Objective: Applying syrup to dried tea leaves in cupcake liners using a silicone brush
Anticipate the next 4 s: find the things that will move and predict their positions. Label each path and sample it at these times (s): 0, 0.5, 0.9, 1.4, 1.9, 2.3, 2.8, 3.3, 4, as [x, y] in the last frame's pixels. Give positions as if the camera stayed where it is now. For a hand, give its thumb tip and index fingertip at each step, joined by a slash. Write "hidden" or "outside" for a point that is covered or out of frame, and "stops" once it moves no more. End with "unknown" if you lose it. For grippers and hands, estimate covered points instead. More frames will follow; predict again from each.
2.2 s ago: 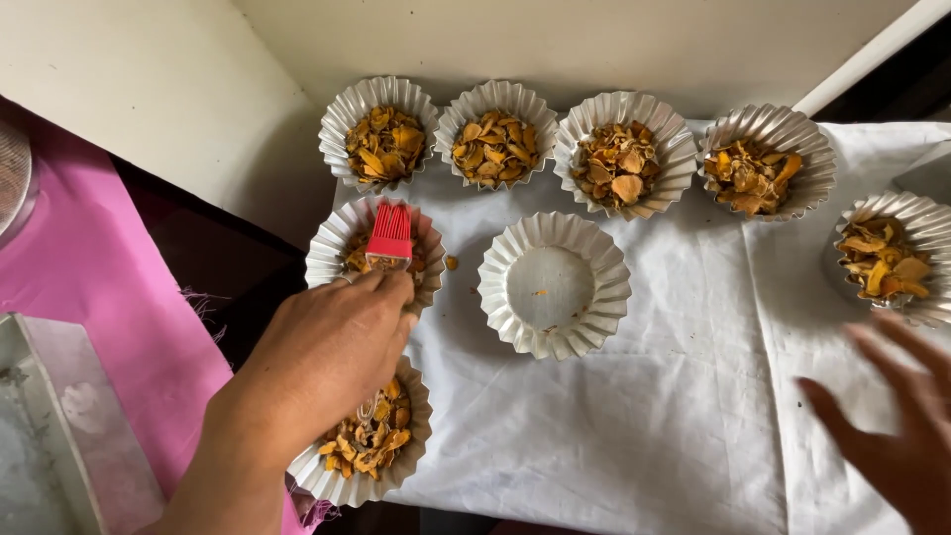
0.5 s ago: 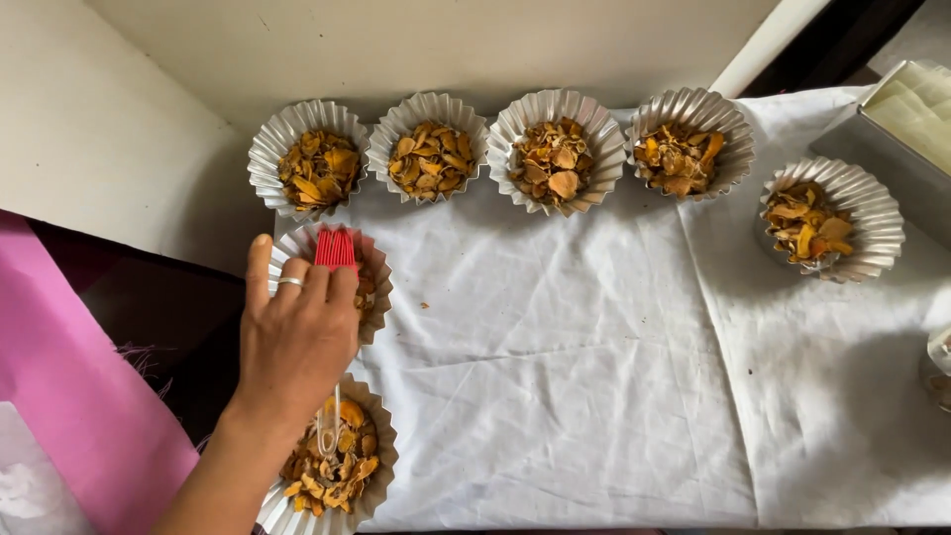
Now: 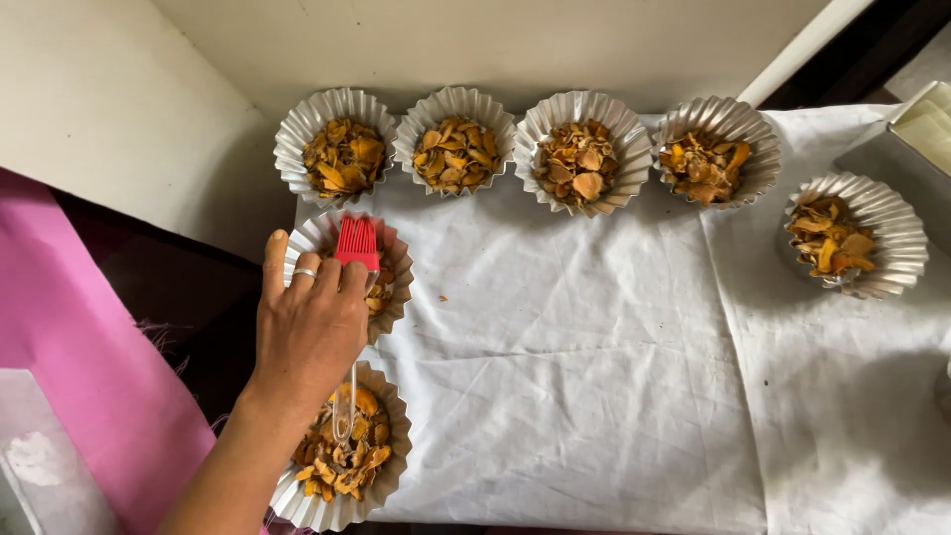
red silicone brush with clear handle: [354, 282] [354, 282] [354, 282] [419, 302] [476, 308] [476, 308] [476, 308] [476, 308] [441, 311]
fluted metal tin, initially empty: hidden [722, 299] [574, 289] [593, 296] [614, 287] stops
fluted metal tin of dried orange slices: [346, 275] [346, 275] [351, 288] [403, 289] [461, 291] stops
fluted metal tin of dried orange slices: [336, 446] [336, 446] [336, 446] [336, 446] [336, 446] [336, 446] [336, 417] [335, 401] [335, 401]
left hand: [348, 289]/[348, 279] [315, 262]/[299, 236] [275, 271]/[268, 236] [332, 279]/[338, 253] [390, 280]/[391, 246] [322, 345]/[313, 315] [316, 353]/[317, 354] [402, 323]/[434, 292] [457, 297]/[458, 288]

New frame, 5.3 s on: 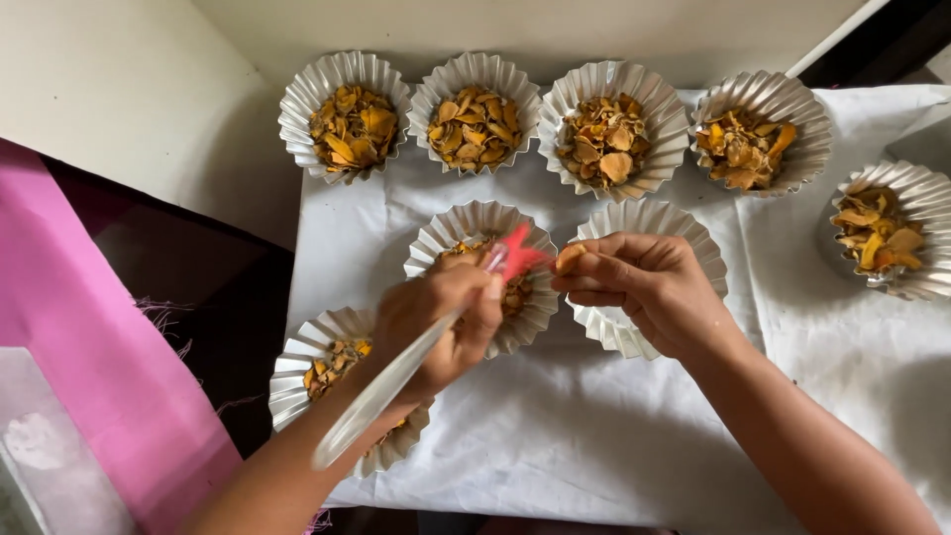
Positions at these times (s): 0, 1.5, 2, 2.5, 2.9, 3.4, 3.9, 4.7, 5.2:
red silicone brush with clear handle: [443, 324] [427, 332] [393, 286] [389, 241] [414, 235] [413, 216] [360, 227] [415, 311] [378, 297]
fluted metal tin, initially empty: [646, 276] [646, 276] [646, 276] [646, 276] [674, 276] [682, 269] stops
small round dried orange slice: [569, 257] [555, 254] [664, 299] stops
left hand: [503, 296]/[492, 289] [488, 286]/[474, 284] [468, 272]/[460, 255] [408, 237]/[383, 260] [425, 237]/[404, 258] [439, 222]/[422, 252] [429, 228]/[434, 241] [476, 284]/[478, 257] [443, 268]/[446, 236]
right hand: [585, 259]/[572, 256] [553, 258]/[543, 263] [600, 253]/[587, 244] [694, 233]/[724, 206] [741, 235]/[756, 241] [690, 211]/[686, 186] [538, 279]/[531, 268] [649, 250]/[641, 236] [537, 280]/[535, 261]

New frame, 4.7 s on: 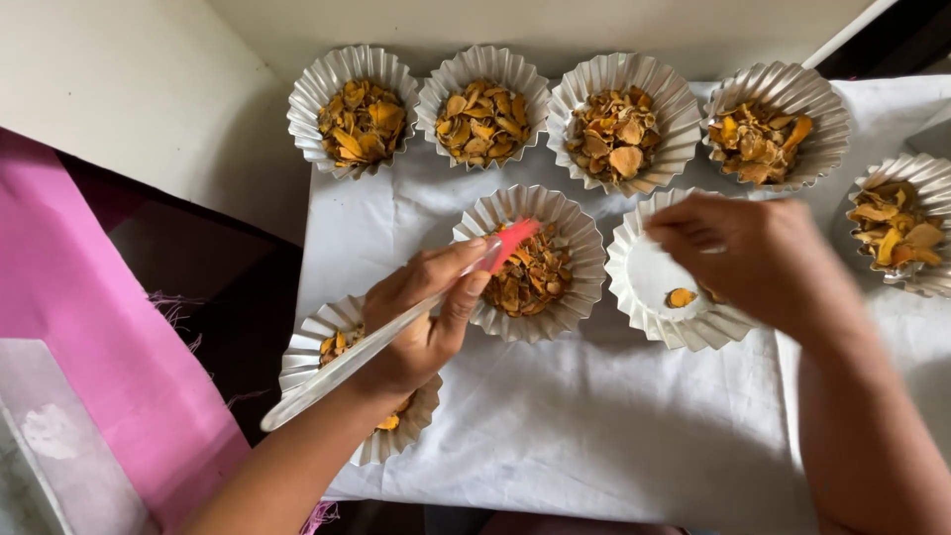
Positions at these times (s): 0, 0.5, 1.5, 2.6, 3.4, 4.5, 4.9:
red silicone brush with clear handle: [419, 308] [381, 294] [434, 341] [374, 284] [388, 276] [422, 289] [443, 338]
left hand: [479, 281]/[482, 254] [447, 265]/[450, 232] [501, 302]/[506, 273] [437, 250]/[445, 233] [451, 250]/[458, 232] [510, 279]/[504, 246] [519, 298]/[521, 266]
right hand: [655, 247]/[648, 233] [542, 277]/[540, 258] [571, 247]/[560, 242] [503, 273]/[515, 268] [534, 248]/[547, 244] [570, 281]/[561, 263] [568, 268]/[561, 253]

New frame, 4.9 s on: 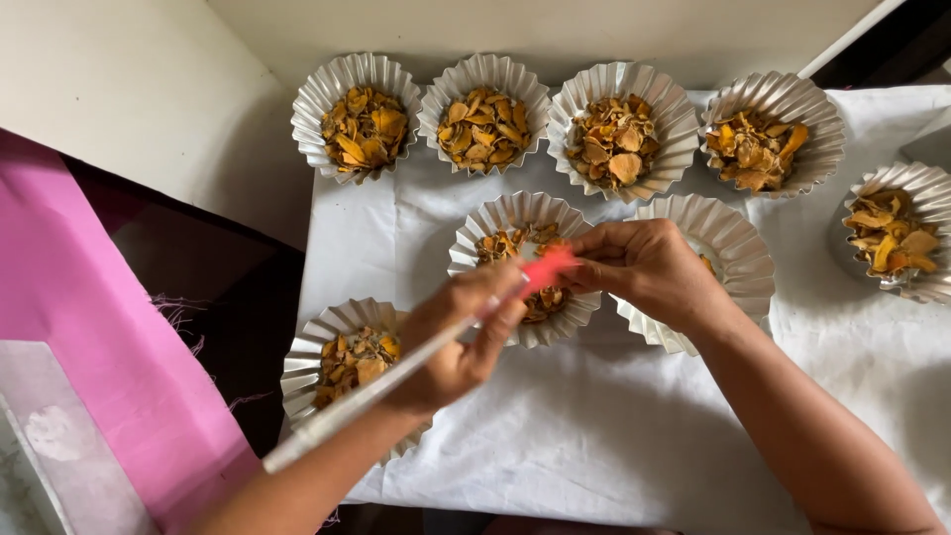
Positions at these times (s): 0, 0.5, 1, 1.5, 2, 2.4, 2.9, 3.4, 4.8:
red silicone brush with clear handle: [446, 339] [408, 292] [395, 278] [444, 233] [432, 235] [432, 226] [429, 224] [436, 256] [403, 231]
large dried orange slice: hidden hidden hidden [592, 222] [581, 223] [700, 269] [700, 269] hidden hidden
left hand: [521, 301]/[523, 269] [484, 272]/[479, 234] [471, 255]/[463, 221] [530, 224]/[526, 190] [512, 221]/[511, 192] [510, 219]/[509, 187] [516, 216]/[510, 190] [533, 241]/[531, 206] [500, 213]/[499, 183]
right hand: [569, 272]/[563, 257] [684, 271]/[689, 258] [526, 282]/[532, 267] [600, 221]/[589, 213] [619, 227]/[613, 214] [709, 251]/[699, 244] [536, 299]/[545, 280] [570, 253]/[560, 236] [570, 262]/[556, 236]

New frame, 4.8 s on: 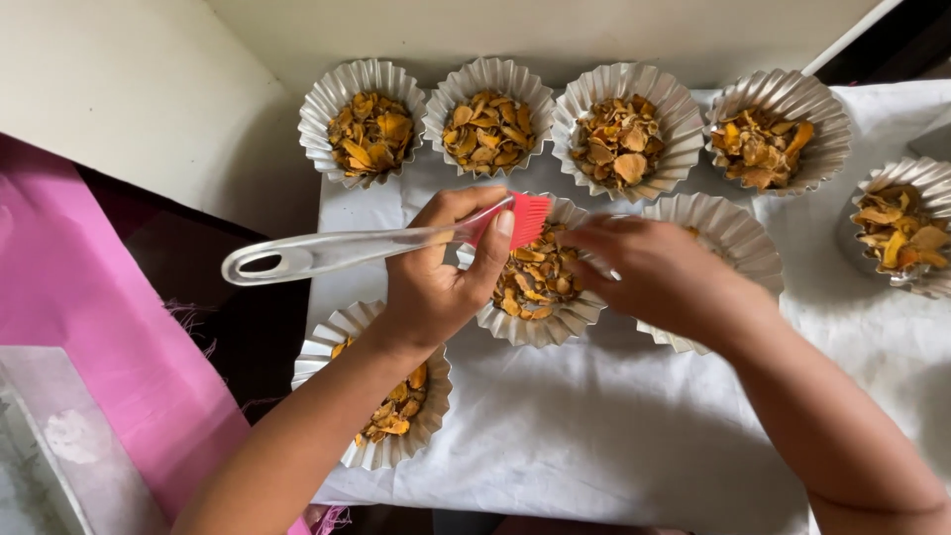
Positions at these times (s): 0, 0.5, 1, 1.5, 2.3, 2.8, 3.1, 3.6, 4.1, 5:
red silicone brush with clear handle: [409, 239] [399, 240] [440, 249] [412, 245] [429, 236] [435, 236] [420, 241] [415, 256] [402, 257] [441, 160]
left hand: [504, 219]/[503, 189] [497, 216]/[492, 189] [533, 248]/[532, 227] [516, 237]/[517, 211] [519, 230]/[517, 208] [526, 233]/[524, 215] [519, 233]/[518, 209] [514, 240]/[509, 213] [503, 247]/[501, 218] [510, 192]/[509, 188]
right hand: [575, 264]/[560, 239] [525, 271]/[530, 260] [597, 251]/[591, 240] [645, 257]/[636, 236] [559, 285]/[560, 273] [555, 286]/[554, 274] [579, 260]/[570, 242] [595, 230]/[580, 217] [666, 244]/[653, 236] [556, 348]/[564, 312]

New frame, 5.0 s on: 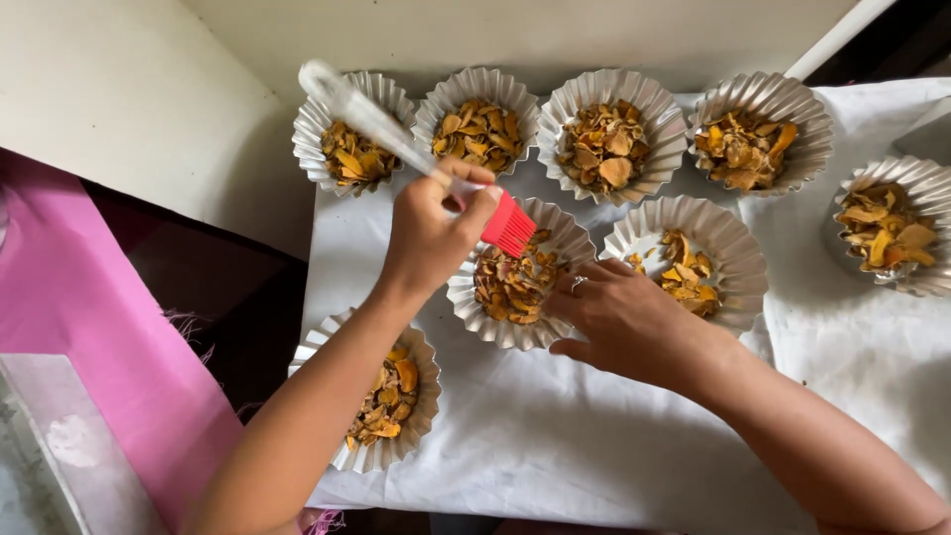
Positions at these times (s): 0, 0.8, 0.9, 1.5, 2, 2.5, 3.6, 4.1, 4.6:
red silicone brush with clear handle: [428, 166] [445, 294] [433, 294] [439, 295] [460, 296] [453, 291] [419, 298] stops
fluted metal tin of dried orange slices: [522, 273] [546, 260] stops
left hand: [494, 197]/[494, 193] [498, 234]/[484, 214] [487, 236]/[474, 217] [496, 252]/[477, 230] [522, 263]/[504, 243] [515, 253]/[501, 233] [471, 252]/[449, 233] stops
right hand: [543, 350]/[553, 314] [554, 290]/[559, 271] [527, 305]/[535, 277] [570, 257]/[559, 224] [583, 246]/[568, 226] [621, 246]/[607, 225] [542, 289]/[539, 273] [541, 290]/[535, 262] [561, 267]/[550, 247]

